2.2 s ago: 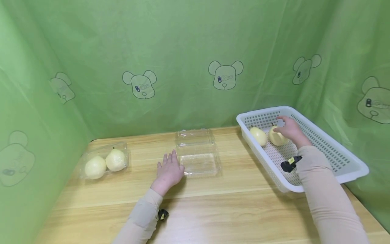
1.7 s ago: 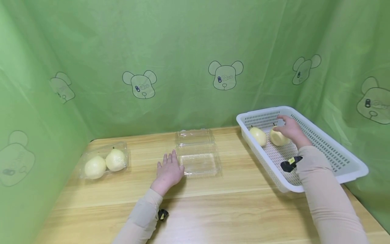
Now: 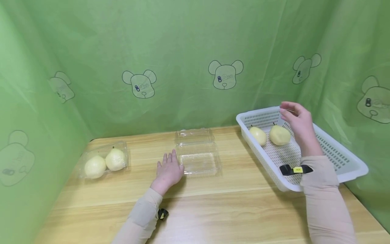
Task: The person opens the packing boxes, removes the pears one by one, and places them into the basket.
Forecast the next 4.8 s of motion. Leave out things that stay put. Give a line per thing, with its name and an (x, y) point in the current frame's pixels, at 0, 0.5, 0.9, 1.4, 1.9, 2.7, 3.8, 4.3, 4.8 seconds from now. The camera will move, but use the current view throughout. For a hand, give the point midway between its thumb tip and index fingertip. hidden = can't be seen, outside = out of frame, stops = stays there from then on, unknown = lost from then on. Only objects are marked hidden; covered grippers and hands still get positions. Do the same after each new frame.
empty clear plastic clamshell box: (197, 154) (197, 154) (197, 154) (197, 154) (197, 154) (197, 154) (202, 153) (213, 151) (221, 150)
right hand: (288, 107) (278, 109) (271, 112) (256, 120) (235, 131) (225, 148) (230, 155) (240, 153) (247, 150)

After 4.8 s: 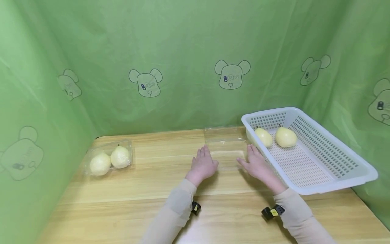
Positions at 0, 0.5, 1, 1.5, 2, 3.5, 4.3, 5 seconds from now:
clear clamshell box with two pears: (110, 159) (110, 159) (110, 159) (110, 159) (110, 159) (110, 158) (126, 155) (148, 153)
left hand: (220, 152) (216, 149) (198, 149) (169, 144) (139, 138) (95, 150) (112, 146) (135, 143)
right hand: (252, 151) (248, 149) (235, 148) (213, 150) (187, 153) (145, 154) (163, 151) (183, 151)

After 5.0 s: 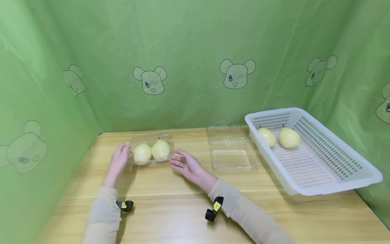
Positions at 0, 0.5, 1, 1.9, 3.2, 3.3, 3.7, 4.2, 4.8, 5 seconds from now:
clear clamshell box with two pears: (151, 150) (164, 152) (171, 153) stops
left hand: (139, 141) (152, 142) (161, 143) (171, 145) (195, 166) stops
right hand: (186, 150) (196, 154) (203, 157) (204, 145) (201, 142) (200, 142) (200, 144) (202, 144) (201, 148) (200, 151)

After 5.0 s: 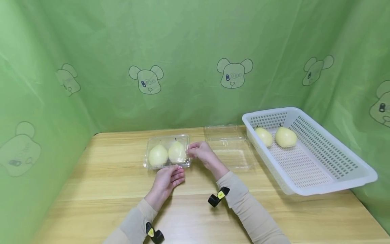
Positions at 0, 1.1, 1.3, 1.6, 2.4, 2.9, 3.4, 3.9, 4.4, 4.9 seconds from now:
left hand: (190, 166) (192, 168) (192, 167) (191, 166) (188, 164) (188, 164) (188, 164) (187, 163) (180, 163) (179, 164)
right hand: (197, 151) (196, 150) (196, 149) (196, 149) (199, 146) (196, 147) (191, 155) stops

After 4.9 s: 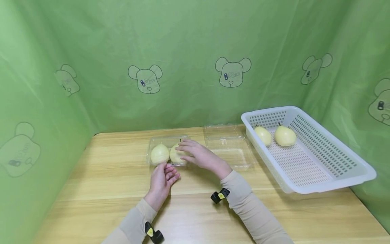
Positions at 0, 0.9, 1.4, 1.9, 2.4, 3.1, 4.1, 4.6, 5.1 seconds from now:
left hand: (178, 163) (178, 161) (179, 163) (181, 164) (191, 164) (171, 149) (159, 148) (160, 150) (161, 153)
right hand: (188, 153) (187, 147) (190, 141) (192, 138) (193, 136) (194, 134) stops

